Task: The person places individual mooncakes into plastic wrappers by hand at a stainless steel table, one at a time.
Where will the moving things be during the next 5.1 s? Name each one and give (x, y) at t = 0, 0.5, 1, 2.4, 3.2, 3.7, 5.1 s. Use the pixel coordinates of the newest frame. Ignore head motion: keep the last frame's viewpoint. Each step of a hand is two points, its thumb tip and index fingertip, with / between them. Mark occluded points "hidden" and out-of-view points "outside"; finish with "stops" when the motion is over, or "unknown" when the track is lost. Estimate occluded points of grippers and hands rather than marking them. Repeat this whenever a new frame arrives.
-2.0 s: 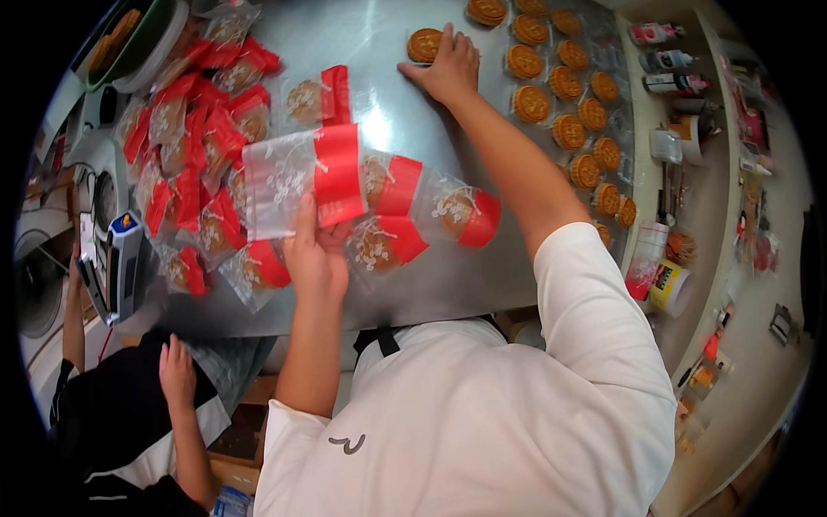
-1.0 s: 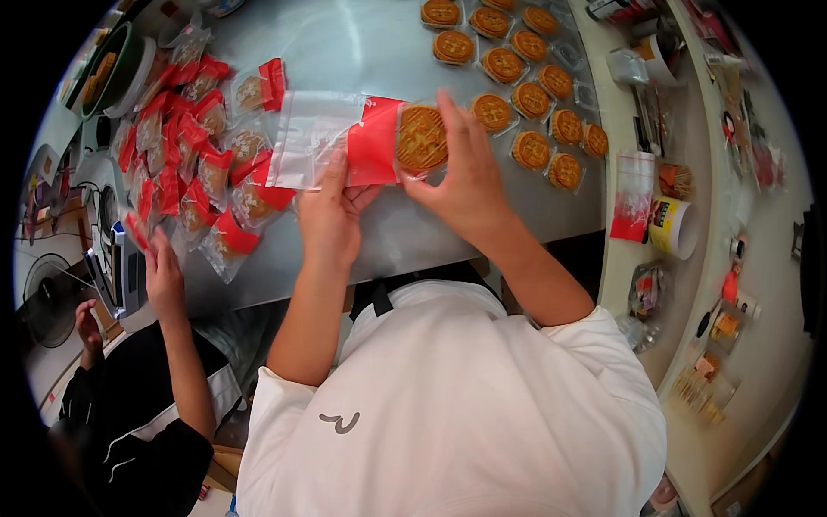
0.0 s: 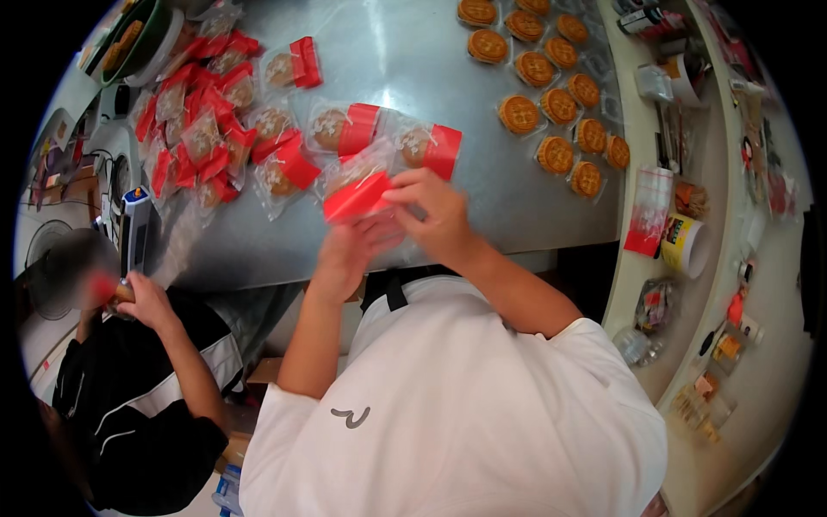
mooncake in clear tray: (359, 178) (232, 248) (239, 227) hidden hidden hidden hidden
red and clear plastic wrapper: (358, 184) (235, 249) (243, 227) hidden hidden hidden hidden
mooncake in clear tray: (518, 114) (518, 114) (518, 114) (492, 94) (546, 202) (583, 184) (436, 216)
red and clear plastic wrapper: hidden hidden (655, 203) (383, 123) (490, 145) (518, 167) (441, 203)
left hand: (351, 212)/(376, 196) (242, 253)/(244, 239) (298, 240)/(308, 260) (346, 147)/(358, 140) (423, 153)/(438, 141) (423, 154)/(449, 141) (400, 202)/(408, 179)
right hand: (396, 206)/(393, 196) (566, 171)/(580, 151) (633, 218)/(635, 214) (476, 110)/(512, 77) (491, 221)/(561, 171) (521, 190)/(597, 151) (443, 233)/(448, 191)

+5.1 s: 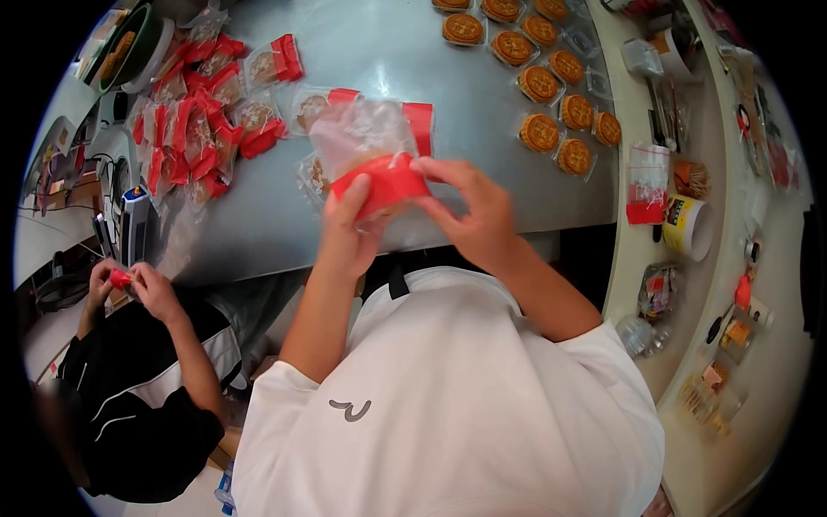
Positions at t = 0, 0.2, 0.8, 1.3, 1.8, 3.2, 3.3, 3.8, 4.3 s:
mooncake in clear tray: (377, 181) (319, 195) (269, 206) (257, 190) hidden hidden hidden hidden hidden
red and clear plastic wrapper: (370, 162) (317, 195) (271, 204) (260, 188) hidden hidden hidden hidden hidden
mooncake in clear tray: (463, 28) (463, 28) (463, 28) (463, 28) (463, 28) (427, 58) (441, 57) (419, 136) (357, 179)
red and clear plastic wrapper: hidden hidden (645, 178) (591, 90) (578, 97) (336, 81) (346, 80) (387, 82) (368, 183)
left hand: (364, 181)/(376, 160) (296, 210)/(297, 191) (291, 190)/(304, 198) (503, 170)/(509, 161) (451, 152)/(464, 144) (327, 92)/(346, 82) (344, 89)/(365, 79) (369, 109)/(393, 103) (366, 198)/(377, 186)
right hand: (411, 210)/(408, 164) (365, 205)/(348, 183) (620, 196)/(625, 190) (579, 110)/(588, 117) (576, 127)/(587, 135) (423, 93)/(457, 23) (429, 97)/(469, 29) (443, 173)/(467, 88) (395, 205)/(386, 169)

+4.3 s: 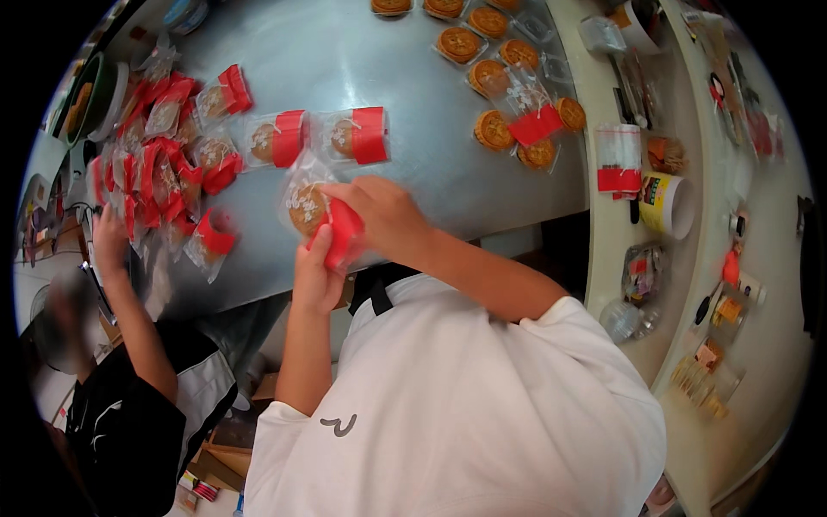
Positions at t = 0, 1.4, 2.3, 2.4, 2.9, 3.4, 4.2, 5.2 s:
mooncake in clear tray: (310, 208) (265, 227) (265, 227) (265, 227) (265, 227) hidden hidden hidden
red and clear plastic wrapper: (320, 211) (267, 224) (267, 224) (267, 224) (267, 224) hidden hidden hidden
mooncake in clear tray: (460, 44) (435, 50) (416, 110) (403, 134) (310, 162) (265, 159) stops
red and clear plastic wrapper: (527, 107) (294, 141) (329, 118) (326, 121) (313, 159) (271, 157) stops
mooncake in clear tray: (488, 78) (488, 78) (488, 78) (488, 78) (488, 78) (488, 78) (488, 78) (433, 96)
red and clear plastic wrapper: hidden hidden hidden hidden hidden hidden (425, 119) (337, 117)
left hand: (321, 226)/(333, 210) (288, 159)/(306, 146) (316, 135)/(338, 125) (323, 137)/(341, 124) (326, 178)/(337, 163) (265, 164)/(285, 155) (432, 144)/(439, 138) (333, 116)/(353, 104)
right hand: (348, 229)/(334, 196) (426, 71)/(457, 31) (402, 146)/(438, 67) (393, 177)/(419, 88) (345, 183)/(337, 151) (580, 157)/(606, 145) (458, 185)/(453, 153) (420, 132)/(462, 60)

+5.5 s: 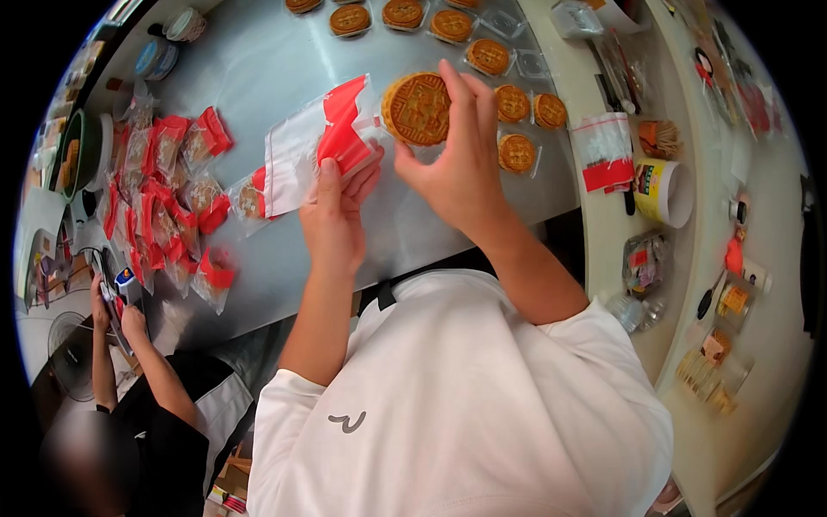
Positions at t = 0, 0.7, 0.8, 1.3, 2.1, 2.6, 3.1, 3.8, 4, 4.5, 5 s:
mooncake in clear tray: (417, 109) (419, 124) (412, 141) (351, 186) (244, 235) (244, 235) hidden hidden hidden hidden hidden
red and clear plastic wrapper: (318, 146) (318, 153) (315, 150) (328, 170) (248, 232) (248, 232) hidden hidden hidden hidden hidden
mooncake in clear tray: (474, 138) (474, 138) (474, 138) (474, 138) (474, 138) (474, 138) (466, 139) (441, 143) (396, 185) (293, 200) (265, 199)
red and clear plastic wrapper: hidden hidden hidden hidden (602, 151) (607, 151) (316, 163) (344, 150) (346, 150) (295, 196) (270, 197)
left hand: (327, 159)/(347, 138) (357, 177)/(351, 160) (353, 175)/(348, 150) (317, 184)/(339, 164) (287, 236)/(308, 237) (425, 204)/(436, 201) (315, 177)/(332, 163) (343, 162)/(363, 144) (356, 161)/(364, 145) (296, 207)/(303, 193) (378, 208)/(394, 207)
right hand: (404, 146)/(445, 67) (411, 162)/(442, 80) (404, 180)/(429, 91) (364, 219)/(359, 149) (585, 176)/(590, 168) (588, 164)/(588, 165) (472, 162)/(467, 117) (426, 174)/(462, 99) (394, 220)/(410, 135) (411, 183)/(415, 141) (588, 184)/(594, 176)

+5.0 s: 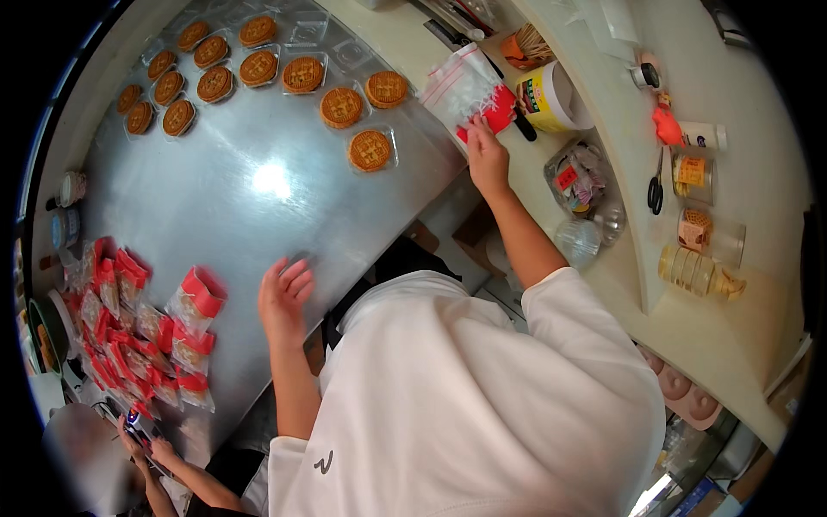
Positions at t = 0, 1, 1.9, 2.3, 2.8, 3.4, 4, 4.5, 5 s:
mooncake in clear tray: (370, 150) (366, 155) (269, 206) (253, 285) (226, 348) (218, 365) stops
red and clear plastic wrapper: (468, 96) (237, 269) (213, 251) (220, 278) (228, 347) (216, 362) stops
mooncake in clear tray: (341, 107) (341, 107) (341, 107) (341, 107) (341, 107) (341, 107) (335, 110) (340, 141) (293, 180)
red and clear plastic wrapper: hidden (261, 255) (261, 255) (261, 255) (261, 255) (253, 225) (248, 223) (246, 217) (195, 228)
left hand: (271, 272)/(288, 261) (239, 277)/(246, 267) (209, 265)/(226, 239) (223, 274)/(233, 249) (240, 352)/(240, 338) (262, 280)/(283, 268) (265, 251)/(276, 245) (263, 230)/(269, 227) (223, 233)/(235, 214)
right hand: (467, 135)/(470, 124) (373, 174)/(370, 122) (284, 231)/(265, 159) (288, 296)/(234, 235) (265, 311)/(243, 292) (306, 254)/(291, 235) (333, 143)/(316, 92) (360, 155)/(318, 121) (297, 216)/(288, 140)

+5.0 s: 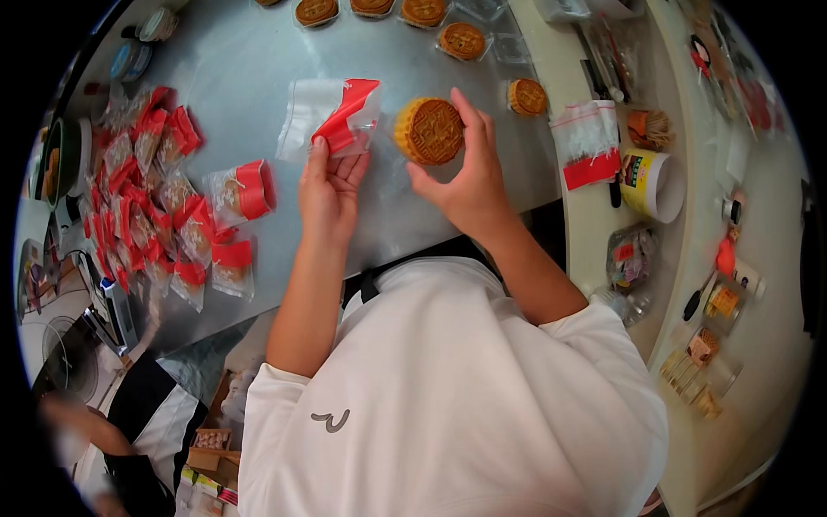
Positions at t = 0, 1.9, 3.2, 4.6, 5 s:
mooncake in clear tray: (429, 131) (338, 194) (302, 163) (249, 136) (249, 136)
red and clear plastic wrapper: (329, 119) (275, 187) (298, 171) (260, 133) (260, 133)
red and clear plastic wrapper: hidden hidden hidden (494, 164) (315, 138)
left hand: (321, 141)/(339, 129) (287, 160)/(315, 138) (304, 185)/(317, 172) (439, 180)/(441, 163) (319, 155)/(338, 136)
right hand: (416, 167)/(455, 94) (358, 247)/(354, 150) (415, 182)/(413, 153) (482, 185)/(482, 164) (521, 119)/(533, 75)

